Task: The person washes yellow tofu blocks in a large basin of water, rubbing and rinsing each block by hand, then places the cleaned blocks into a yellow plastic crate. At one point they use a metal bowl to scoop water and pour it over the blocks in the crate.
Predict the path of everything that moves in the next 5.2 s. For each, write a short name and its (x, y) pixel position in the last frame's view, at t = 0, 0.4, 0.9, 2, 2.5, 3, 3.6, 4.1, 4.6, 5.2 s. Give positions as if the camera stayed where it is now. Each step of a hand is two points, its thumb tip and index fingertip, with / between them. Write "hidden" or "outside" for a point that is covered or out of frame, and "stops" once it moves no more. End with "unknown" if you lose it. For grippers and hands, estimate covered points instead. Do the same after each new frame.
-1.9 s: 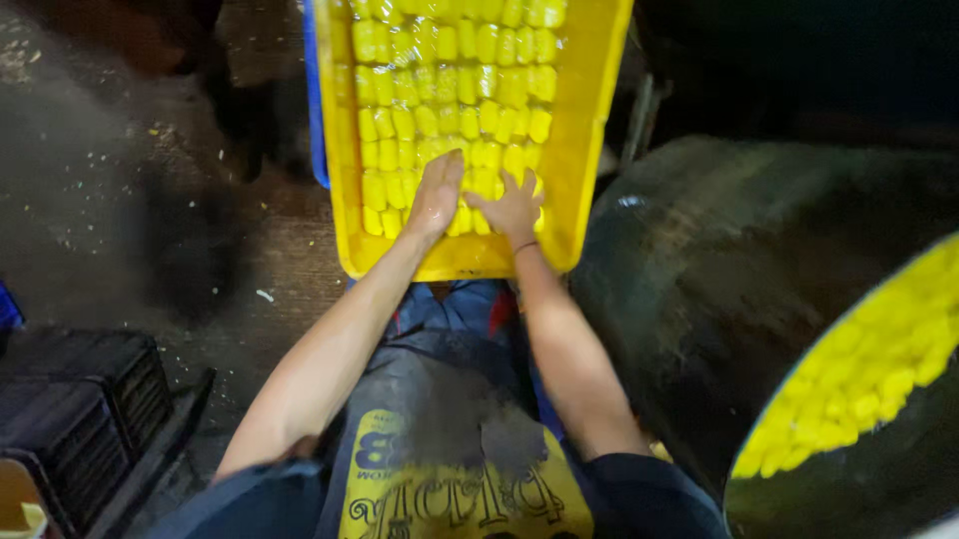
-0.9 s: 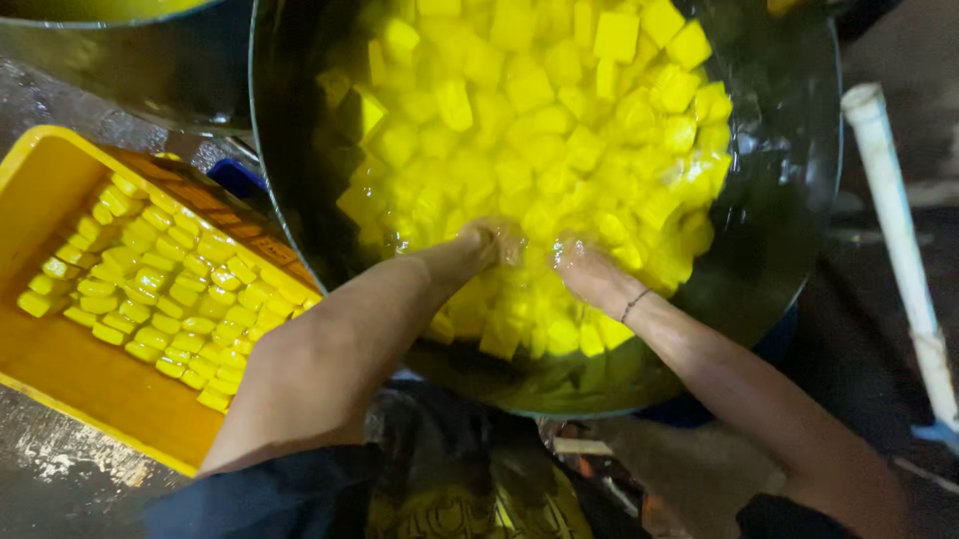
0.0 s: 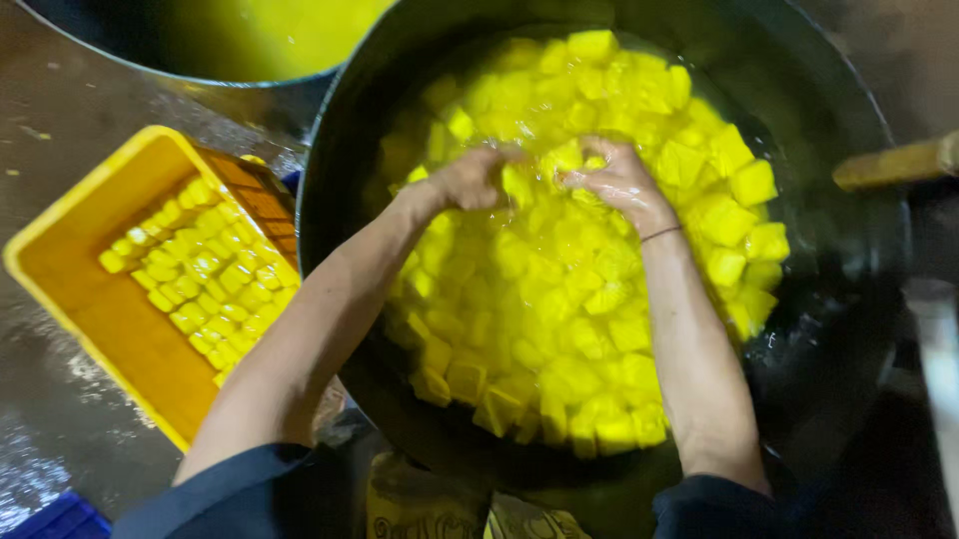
stack of yellow tofu blocks: (539, 172) (576, 184) (417, 81) (215, 324) hidden hidden hidden hidden hidden hidden
stack of yellow tofu blocks: hidden hidden hidden hidden hidden hidden hidden hidden (610, 201) (441, 76)
left hand: (510, 192)/(531, 167) (547, 144)/(569, 137) (357, 57)/(386, 29) (213, 330)/(223, 305) (262, 368)/(231, 344) (375, 264)/(366, 235) (506, 269)/(515, 264) (528, 253)/(555, 236) (582, 165)/(605, 163) (386, 62)/(422, 28)
right hand: (558, 175)/(563, 138) (569, 176)/(583, 157) (453, 114)/(450, 76) (157, 338)/(187, 325) (155, 339)/(195, 306) (495, 343)/(503, 317) (592, 300)/(585, 276) (604, 192)/(611, 167) (614, 201)/(621, 182) (470, 121)/(470, 97)

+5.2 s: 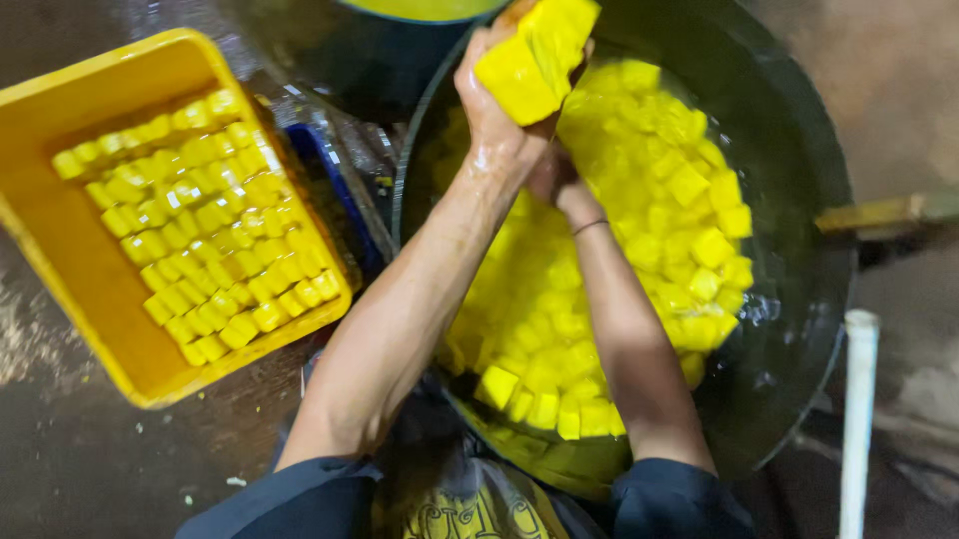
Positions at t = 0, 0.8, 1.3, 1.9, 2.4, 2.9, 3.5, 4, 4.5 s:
stack of yellow tofu blocks: (535, 60) (321, 245) (213, 244) hidden hidden hidden hidden hidden hidden
stack of yellow tofu blocks: hidden hidden hidden hidden hidden hidden (624, 187) (591, 176) (438, 25)
left hand: (492, 34)/(533, 15) (320, 201)/(343, 193) (134, 229)/(175, 217) (284, 174)/(265, 147) (497, 229)/(492, 225) (537, 241)/(563, 238) (603, 152)/(612, 151) (578, 136)/(603, 134) outside
right hand: (526, 110)/(524, 91) (297, 276)/(296, 168) (183, 250)/(226, 214) (393, 303)/(374, 286) (555, 284)/(550, 272) (605, 177)/(626, 184) (635, 195)/(637, 174) (611, 147)/(613, 132) (537, 234)/(541, 206)

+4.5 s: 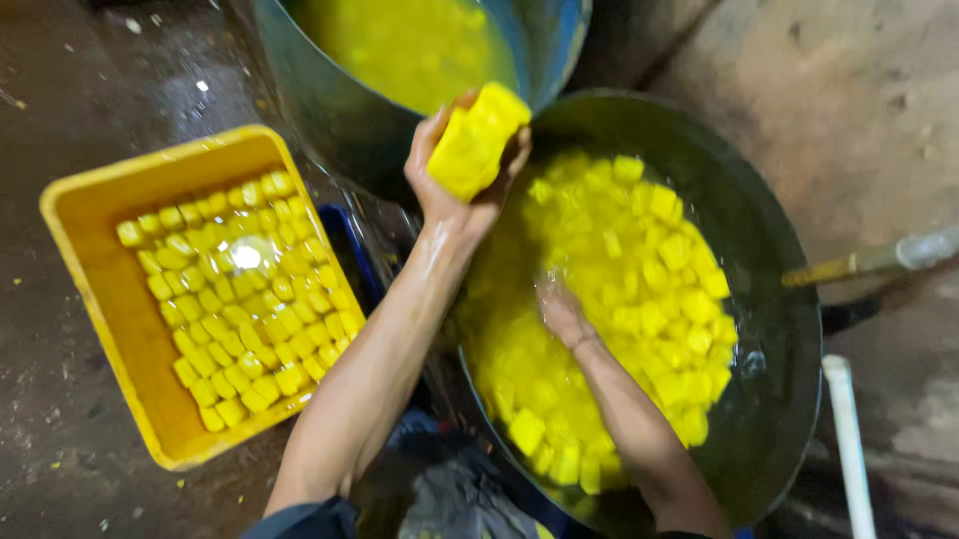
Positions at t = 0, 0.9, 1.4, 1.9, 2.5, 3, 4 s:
stack of yellow tofu blocks: (477, 141) (274, 313) (181, 334) hidden hidden hidden hidden
left hand: (437, 114)/(470, 100) (238, 276)/(291, 267) (257, 368)/(228, 333) (269, 285)/(230, 260) (547, 331)/(549, 316) (537, 283)/(548, 278) (588, 242)/(599, 240)
right hand: (537, 301)/(539, 277) (234, 318)/(234, 282) (126, 338)/(171, 292) (252, 342)/(257, 305) (525, 398)/(531, 400) (586, 282)/(594, 279) (604, 268)/(616, 255)

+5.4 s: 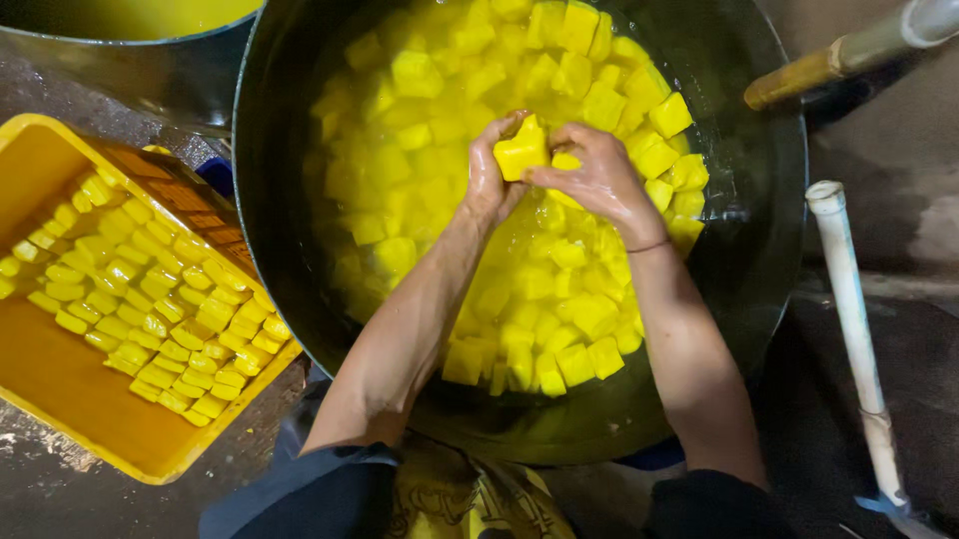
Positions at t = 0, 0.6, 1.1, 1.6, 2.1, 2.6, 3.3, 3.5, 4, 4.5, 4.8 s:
stack of yellow tofu blocks: (529, 154) (381, 40) (200, 185) (223, 288) (187, 287) hidden hidden hidden hidden hidden hidden
stack of yellow tofu blocks: hidden hidden hidden hidden hidden hidden hidden hidden (535, 150) (540, 142) (493, 94)
left hand: (507, 113)/(527, 105) (319, 23)/outside (144, 173)/(160, 136) (173, 279)/(215, 239) (270, 312)/(242, 278) (214, 237)/(174, 211) (501, 282)/(499, 286) (536, 216)/(546, 211) (549, 167)/(554, 130) (517, 101)/(543, 100) (456, 63)/(481, 41)
right hand: (536, 172)/(549, 142) (405, 4)/outside (255, 238)/(238, 170) (174, 314)/(172, 287) (122, 324)/(146, 259) (293, 359)/(282, 326) (532, 284)/(533, 257) (583, 184)/(594, 181) (582, 123)/(594, 89) (538, 122)/(554, 92) (535, 186)/(547, 150)

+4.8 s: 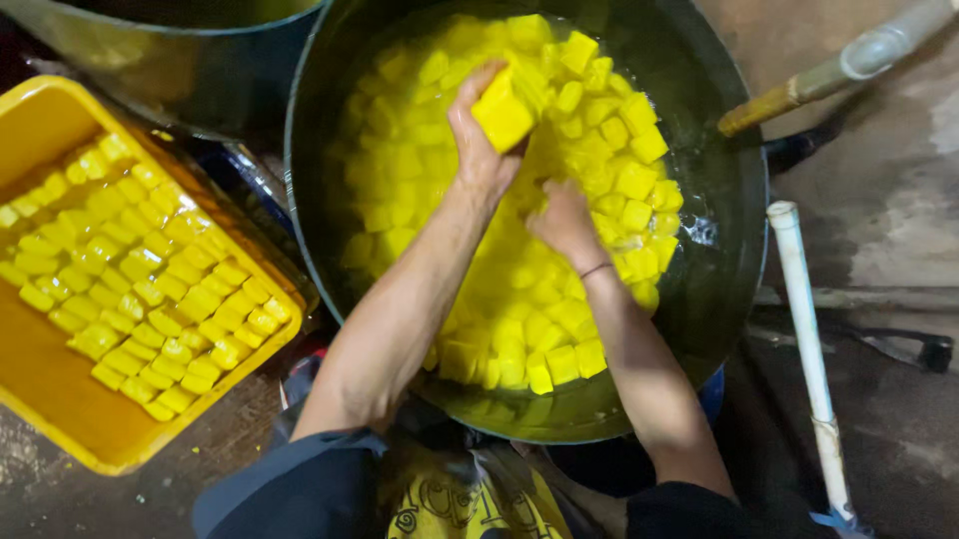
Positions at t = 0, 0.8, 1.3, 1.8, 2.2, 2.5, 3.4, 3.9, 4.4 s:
stack of yellow tofu blocks: (506, 105) (208, 268) outside hidden hidden hidden hidden hidden hidden
stack of yellow tofu blocks: hidden hidden hidden hidden hidden hidden hidden (536, 161) (506, 135)
left hand: (479, 74)/(502, 59) (192, 234)/(214, 205) (83, 299)/(88, 292) (145, 314)/(87, 306) (394, 242)/(399, 213) (475, 379)/(484, 370) (531, 223)/(533, 200) (510, 123)/(519, 119) (479, 103)/(500, 86)
right hand: (528, 198)/(541, 168) (193, 312)/(153, 230) outside (65, 317)/(83, 290) (421, 350)/(429, 312) (515, 345)/(510, 326) (530, 103)/(559, 100) (549, 158)/(547, 142) (533, 170)/(543, 151)

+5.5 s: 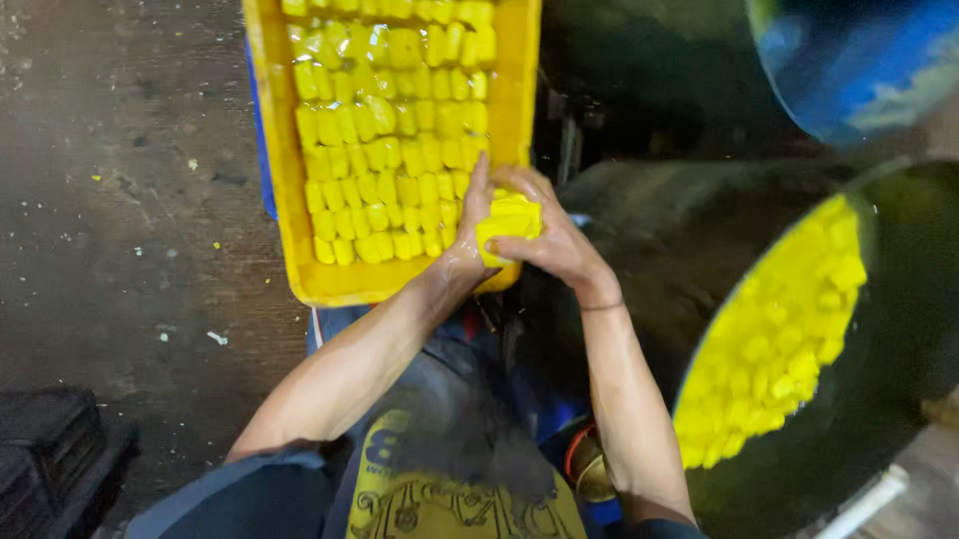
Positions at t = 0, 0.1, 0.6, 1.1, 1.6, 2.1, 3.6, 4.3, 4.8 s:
stack of yellow tofu blocks: (509, 228) (498, 192) (423, 124) hidden hidden hidden hidden hidden hidden
stack of yellow tofu blocks: hidden hidden hidden hidden hidden hidden (816, 226) (622, 241) (429, 152)
left hand: (483, 150)/(523, 161) (450, 127)/(497, 135) (448, 192)/(439, 141) (619, 173)/(629, 131) (549, 346)/(559, 350) (644, 334)/(651, 325) (812, 192)/(839, 192) (592, 179)/(614, 173) (366, 109)/(410, 100)
right hand: (492, 238)/(505, 168) (480, 188)/(475, 148) (385, 109)/(437, 76) (661, 371)/(680, 331) (615, 337)/(626, 320) (725, 328)/(712, 320) (796, 231)/(787, 213) (632, 305)/(678, 266) (410, 135)/(394, 123)

